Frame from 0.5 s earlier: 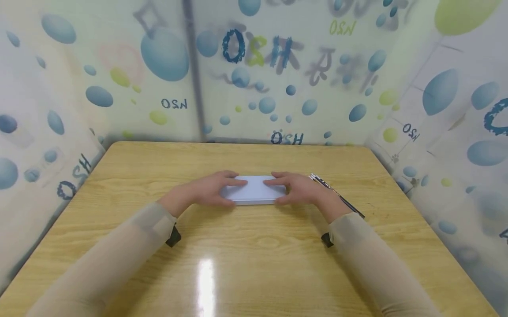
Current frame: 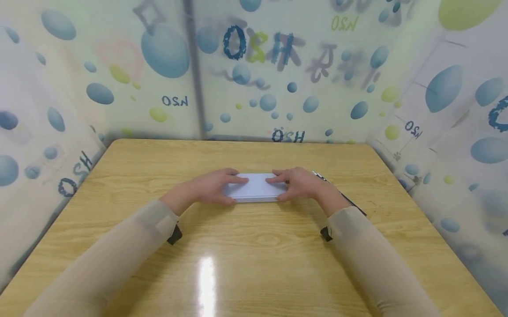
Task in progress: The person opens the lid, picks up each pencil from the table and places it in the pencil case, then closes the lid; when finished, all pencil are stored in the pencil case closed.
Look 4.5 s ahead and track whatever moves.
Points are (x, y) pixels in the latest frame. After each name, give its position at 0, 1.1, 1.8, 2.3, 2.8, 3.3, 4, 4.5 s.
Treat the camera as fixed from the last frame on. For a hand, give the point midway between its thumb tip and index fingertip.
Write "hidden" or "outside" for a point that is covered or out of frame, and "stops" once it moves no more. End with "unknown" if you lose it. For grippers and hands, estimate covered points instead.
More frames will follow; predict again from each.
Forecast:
pale blue pencil case: (255, 188) (252, 187) (253, 189) (253, 187) (253, 185) (252, 179) stops
left hand: (237, 192) (231, 193) (224, 182) (224, 172) (223, 168) (218, 154) (220, 155) (220, 166)
right hand: (266, 190) (267, 190) (281, 180) (280, 192) (274, 194) stops

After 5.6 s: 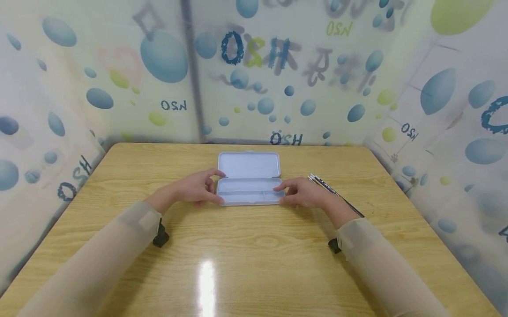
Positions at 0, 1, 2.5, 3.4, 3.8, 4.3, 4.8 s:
black pencil with white markings: (337, 195) (337, 195) (337, 195) (339, 193) (340, 192) (341, 189) (339, 180)
right hand: (273, 196) (288, 186) (333, 192) (333, 190) (333, 190) (335, 188) (335, 181)

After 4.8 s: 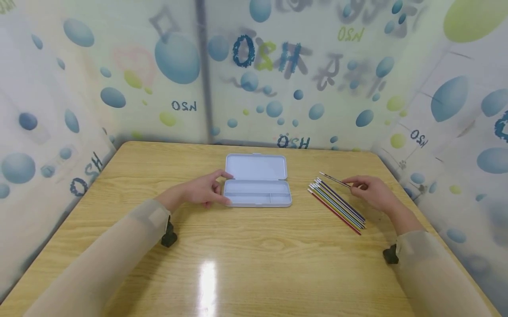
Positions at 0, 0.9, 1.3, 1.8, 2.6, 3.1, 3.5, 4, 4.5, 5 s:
black pencil with white markings: (346, 185) (305, 178) (285, 180) (266, 182) (257, 189) hidden hidden hidden hidden hidden
right hand: (342, 186) (298, 179) (279, 182) (265, 184) (253, 189) (253, 188) (260, 183) (292, 179) (319, 182) (334, 189)

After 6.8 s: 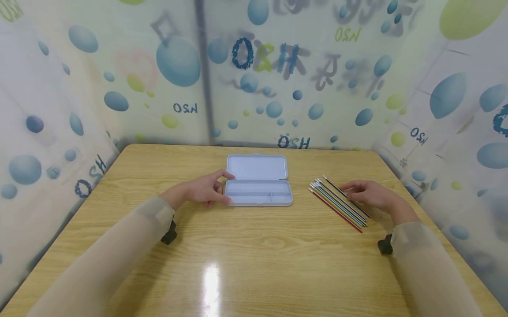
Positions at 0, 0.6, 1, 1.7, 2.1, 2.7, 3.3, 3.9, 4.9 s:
dark blue pencil: (346, 196) (346, 193) (345, 190) (329, 176) (313, 174) (288, 175) (263, 180) (257, 187) (258, 191)
right hand: (339, 193) (339, 192) (342, 191) (327, 178) (310, 175) (284, 176) (263, 180) (255, 187) (273, 184)

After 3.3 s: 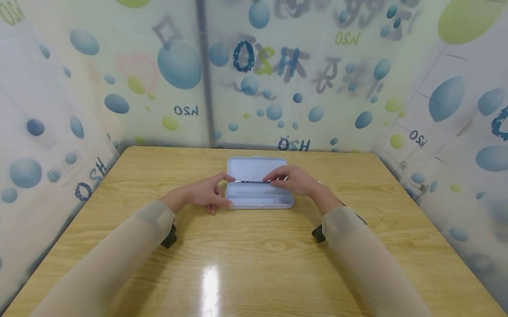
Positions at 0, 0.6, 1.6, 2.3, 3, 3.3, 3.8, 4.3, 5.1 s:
dark blue pencil: (264, 182) (257, 190) stops
right hand: (263, 183) (255, 189) (274, 186) (314, 187) (337, 197) (337, 197) (336, 197) (336, 198) (338, 194)

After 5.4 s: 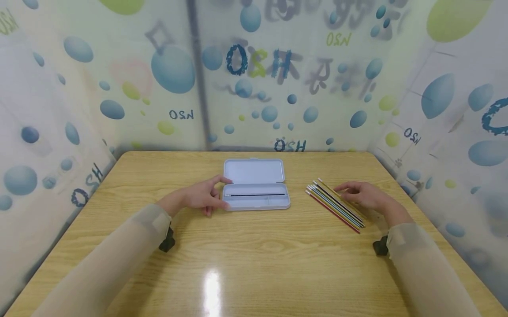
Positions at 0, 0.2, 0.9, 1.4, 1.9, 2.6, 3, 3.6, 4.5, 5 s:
yellow pencil: (342, 197) (341, 197) (342, 196) (339, 186) (319, 180) (289, 181) (274, 183) (260, 189) (255, 191) (255, 192)
right hand: (333, 193) (333, 194) (334, 194) (331, 185) (315, 181) (288, 182) (274, 184) (259, 189) (254, 190) (266, 189)

